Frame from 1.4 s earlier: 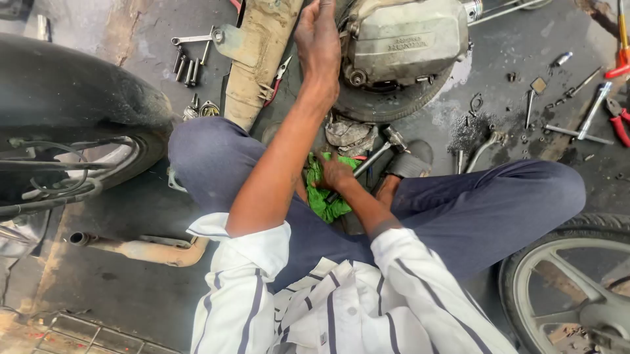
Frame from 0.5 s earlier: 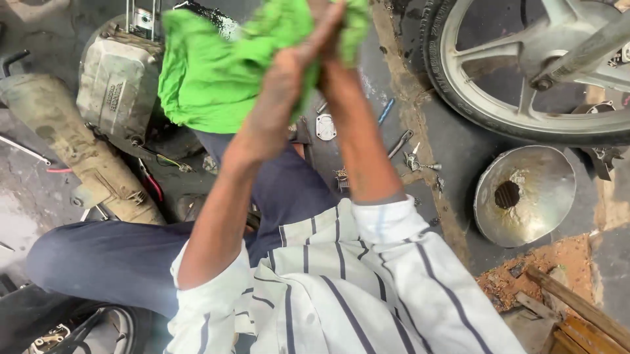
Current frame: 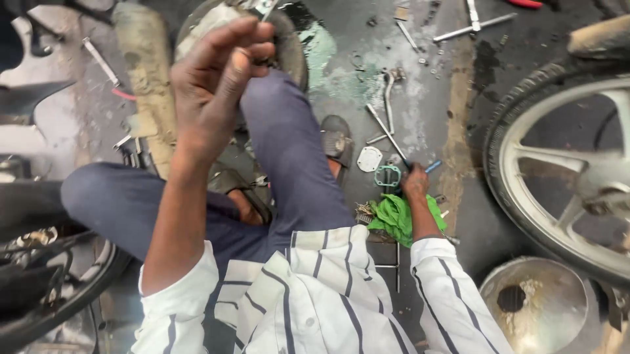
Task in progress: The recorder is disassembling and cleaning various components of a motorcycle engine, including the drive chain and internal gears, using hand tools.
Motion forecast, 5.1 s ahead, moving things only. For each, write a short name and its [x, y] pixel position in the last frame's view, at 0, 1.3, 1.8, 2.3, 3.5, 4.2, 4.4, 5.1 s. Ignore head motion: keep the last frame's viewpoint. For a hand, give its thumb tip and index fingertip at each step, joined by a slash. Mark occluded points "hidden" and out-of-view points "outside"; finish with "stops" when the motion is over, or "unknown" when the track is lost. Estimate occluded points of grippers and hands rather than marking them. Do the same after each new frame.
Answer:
long steel T-handle socket wrench: [397, 266] [391, 264] hidden hidden outside outside outside outside
left hand: [244, 62]/[248, 27] [245, 105]/[240, 97] [136, 34]/[130, 34] [110, 59]/[6, 28] [134, 44]/[117, 29] [142, 46]/[126, 31] [150, 44]/[144, 35] [142, 46]/[142, 37]
right hand: [404, 173]/[409, 164] [394, 253]/[399, 255] unknown

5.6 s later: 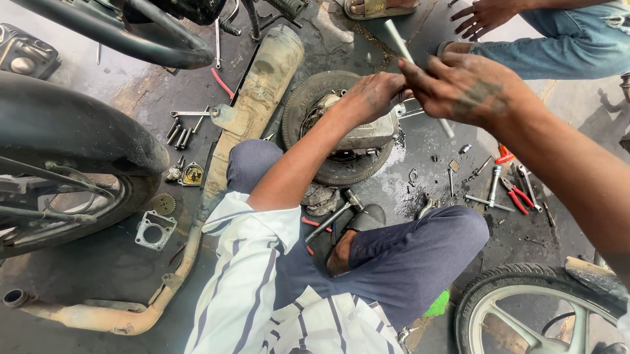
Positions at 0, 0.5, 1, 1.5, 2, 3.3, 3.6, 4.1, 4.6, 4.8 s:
long steel T-handle socket wrench: [415, 79] [402, 90] [394, 83] [379, 69] [403, 80] [420, 111] [403, 112] [398, 114] [392, 140] [386, 173]
left hand: [413, 95]/[411, 89] [402, 91]/[407, 76] [391, 93]/[392, 89] [382, 103]/[374, 85] [356, 155]/[351, 95] [320, 106]/[297, 117] [300, 113]/[296, 117] [310, 106]/[294, 112] [316, 129]/[307, 129] [330, 159]/[348, 161]
right hand: [420, 87]/[432, 85] [411, 98]/[417, 71] [387, 88]/[402, 82] [408, 79]/[397, 72] [389, 88]/[416, 84] [407, 99]/[402, 94] [394, 107]/[399, 109] [392, 111]/[393, 110] [369, 140]/[388, 141] [374, 169]/[391, 161]

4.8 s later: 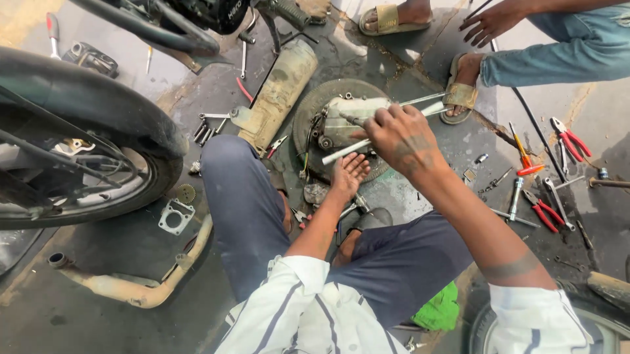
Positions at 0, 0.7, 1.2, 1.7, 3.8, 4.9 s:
long steel T-handle socket wrench: [374, 141] [372, 197] [379, 184] [383, 181] [388, 183] [378, 173]
left hand: [339, 152]/[356, 155] [364, 158]/[367, 156] [369, 158]/[375, 164] [378, 157]/[375, 161] [375, 153]/[375, 158] [379, 156]/[381, 161]
right hand: [362, 137]/[378, 130] [380, 223]/[374, 200] [384, 196]/[387, 183] [384, 188]/[402, 193] [397, 188]/[408, 233] [393, 190]/[384, 177]

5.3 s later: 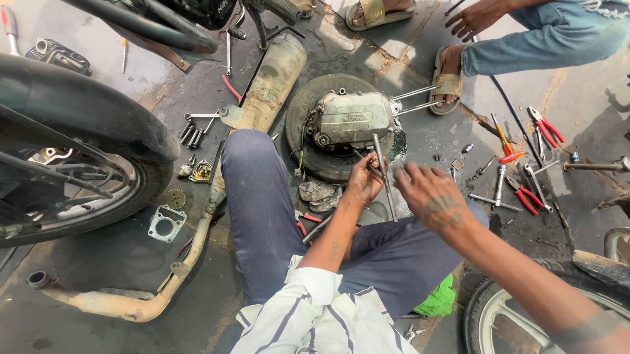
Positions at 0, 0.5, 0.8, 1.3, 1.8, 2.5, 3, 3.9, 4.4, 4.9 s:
long steel T-handle socket wrench: [379, 174] [374, 167] [375, 156] [362, 178] [358, 163] [358, 166] [357, 160] [423, 114] [415, 83] [412, 78]
left hand: [371, 152]/[372, 156] [362, 154]/[366, 154] [363, 150]/[369, 149] [356, 150]/[366, 155] [279, 159]/[315, 143] [332, 118]/[327, 128] [347, 110]/[338, 115] [386, 93]/[399, 77] [398, 99]/[414, 90] [401, 95]/[407, 91]
right hand: [395, 185]/[403, 187] [369, 163]/[384, 161] [382, 168]/[390, 136] [361, 180]/[369, 165] [345, 175]/[361, 169] [352, 173]/[359, 163] [351, 170]/[359, 169] [426, 119]/[430, 120] [410, 93]/[414, 89] [410, 87]/[424, 95]

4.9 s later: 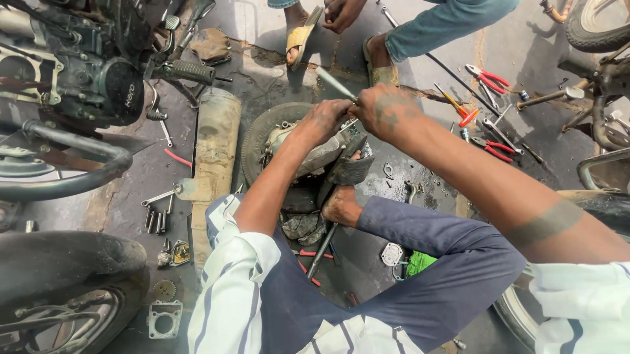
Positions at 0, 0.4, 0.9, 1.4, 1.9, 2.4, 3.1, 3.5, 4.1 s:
long steel T-handle socket wrench: [354, 100] [365, 103] [356, 104] [357, 104] [349, 105] [368, 104] [360, 87] [373, 79] [373, 103]
left hand: [350, 118]/[355, 111] [358, 113]/[353, 112] [356, 122]/[356, 112] [354, 141]/[343, 128] [367, 162]/[357, 107] [369, 166]/[349, 124] [358, 132]/[345, 127] [354, 154]/[332, 106] [342, 161]/[326, 111]
right hand: [355, 114]/[372, 115] [371, 98]/[397, 120] [359, 113]/[382, 116] [374, 107]/[361, 95] [363, 114]/[346, 89] [359, 85]/[379, 97] [372, 67]/[367, 47] [364, 86]/[385, 79] [372, 64]/[351, 65]

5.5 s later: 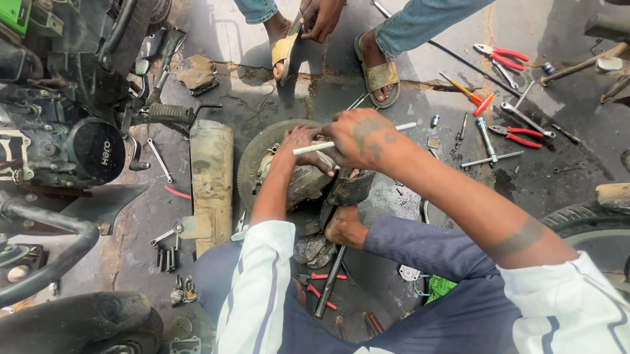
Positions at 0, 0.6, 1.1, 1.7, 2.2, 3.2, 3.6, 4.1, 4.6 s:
long steel T-handle socket wrench: [345, 145] [355, 121] [351, 130] [332, 130] [316, 119] [357, 125] [323, 116] [352, 86] [355, 110]
left hand: [328, 178]/[326, 132] [339, 167]/[318, 121] [336, 166]/[316, 121] [341, 167]/[315, 123] [322, 145]/[307, 119] [340, 164]/[317, 124] [340, 160]/[315, 126] [339, 160]/[321, 128] [336, 164]/[321, 124]
right hand: [330, 143]/[334, 134] [361, 74]/[344, 84] [366, 90]/[339, 93] [315, 119]/[310, 103] [292, 110]/[298, 138] [364, 78]/[341, 100] [313, 111]/[312, 93] [330, 82]/[346, 92] [353, 66]/[339, 88]

